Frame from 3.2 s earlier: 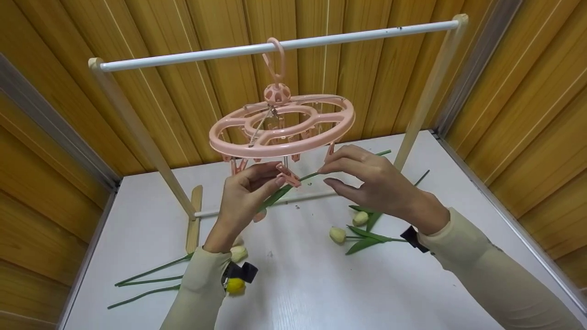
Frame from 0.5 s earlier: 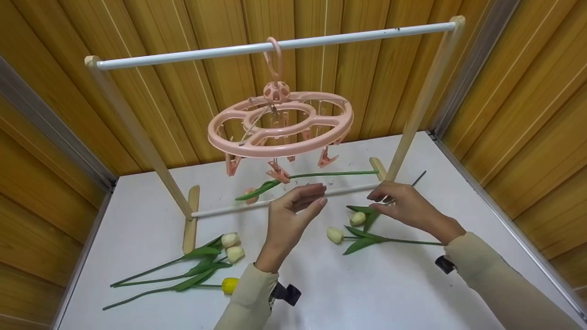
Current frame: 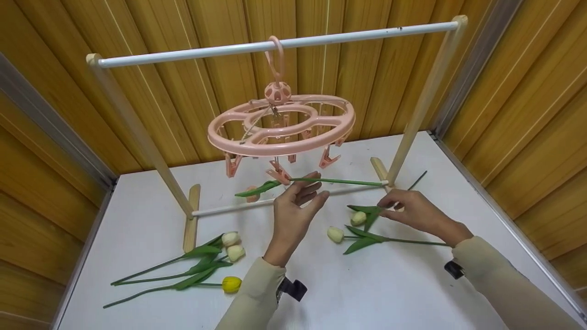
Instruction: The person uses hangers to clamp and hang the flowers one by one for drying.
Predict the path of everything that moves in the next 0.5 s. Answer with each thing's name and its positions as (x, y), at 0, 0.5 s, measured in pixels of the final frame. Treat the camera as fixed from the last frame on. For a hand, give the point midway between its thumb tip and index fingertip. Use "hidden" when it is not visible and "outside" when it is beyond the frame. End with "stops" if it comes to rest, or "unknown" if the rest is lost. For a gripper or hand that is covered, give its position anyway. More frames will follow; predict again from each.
left hand: (329, 188) (323, 177)

